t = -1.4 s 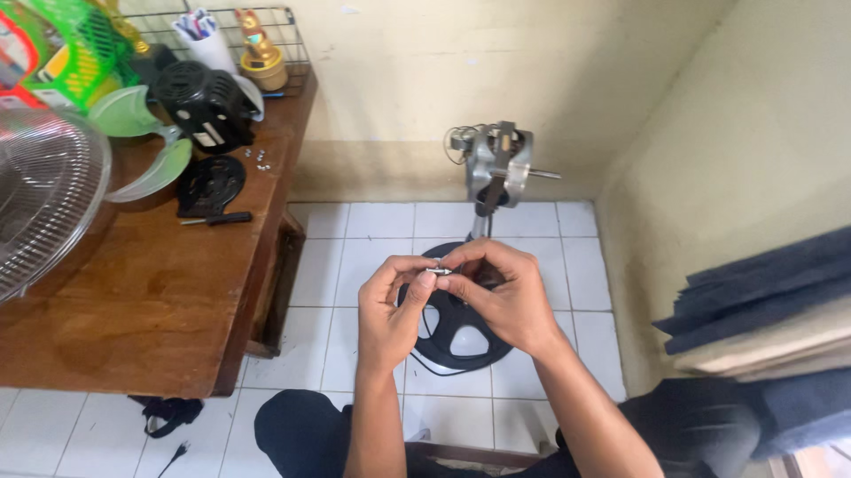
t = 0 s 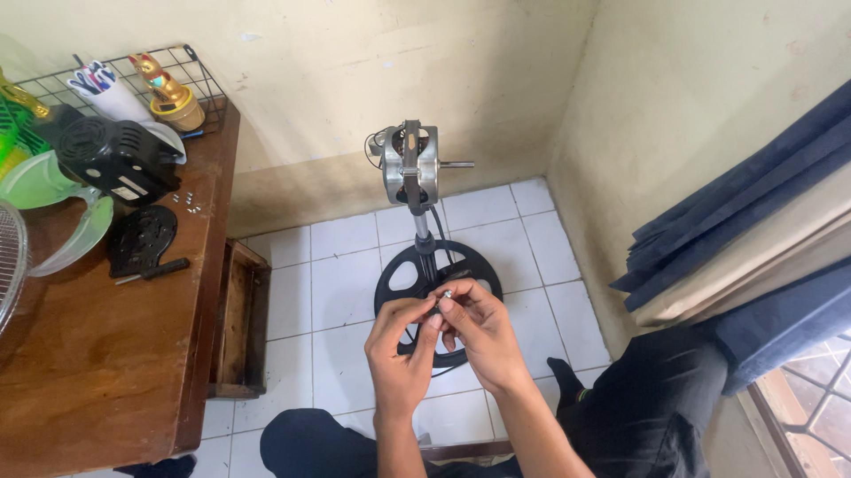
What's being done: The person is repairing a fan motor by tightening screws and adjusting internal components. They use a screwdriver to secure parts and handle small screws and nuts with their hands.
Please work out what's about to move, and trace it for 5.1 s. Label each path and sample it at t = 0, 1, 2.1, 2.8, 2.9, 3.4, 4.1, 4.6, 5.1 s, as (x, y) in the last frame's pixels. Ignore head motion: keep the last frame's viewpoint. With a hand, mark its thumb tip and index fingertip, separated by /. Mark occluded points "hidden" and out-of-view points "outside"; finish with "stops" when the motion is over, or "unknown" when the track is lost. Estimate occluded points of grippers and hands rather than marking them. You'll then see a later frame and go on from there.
small silver screw with nut: (443, 297) (446, 321) (443, 325) (442, 322) (439, 320) (433, 293) (416, 260) (426, 265) (427, 284)
left hand: (434, 315)/(429, 299) (443, 326)/(440, 313) (441, 332)/(435, 319) (440, 326)/(434, 318) (437, 323)/(432, 317) (429, 292)/(429, 291) (414, 261)/(412, 256) (422, 267)/(421, 262) (422, 288)/(421, 283)
right hand: (445, 303)/(440, 299) (462, 311)/(455, 321) (456, 322)/(449, 322) (453, 312)/(455, 333) (448, 312)/(447, 325) (438, 297)/(435, 293) (426, 256)/(424, 262) (439, 259)/(436, 263) (437, 288)/(430, 278)

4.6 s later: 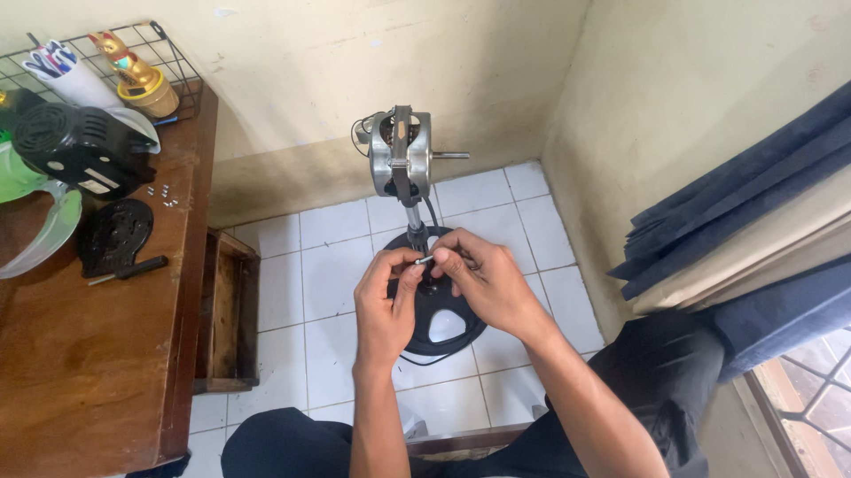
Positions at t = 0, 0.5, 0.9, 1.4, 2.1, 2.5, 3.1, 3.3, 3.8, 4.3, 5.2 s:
small silver screw with nut: (424, 260) (426, 281) (429, 287) (432, 291) (436, 295) (437, 297) (446, 298) (447, 298) (439, 302) stops
left hand: (421, 262)/(420, 257) (421, 285)/(420, 280) (422, 290)/(421, 285) (428, 291)/(429, 287) (435, 297)/(433, 292) (432, 299)/(433, 296) (442, 300)/(441, 295) (440, 299)/(441, 295) (432, 302)/(433, 298) stops
right hand: (438, 254)/(435, 257) (437, 284)/(429, 274) (460, 271)/(442, 281) (444, 287)/(443, 290) (450, 295)/(449, 299) (446, 299)/(445, 292) (456, 301)/(456, 299) (455, 300)/(453, 297) (453, 298)/(450, 302) (448, 293)/(444, 302) (445, 302)/(446, 304)

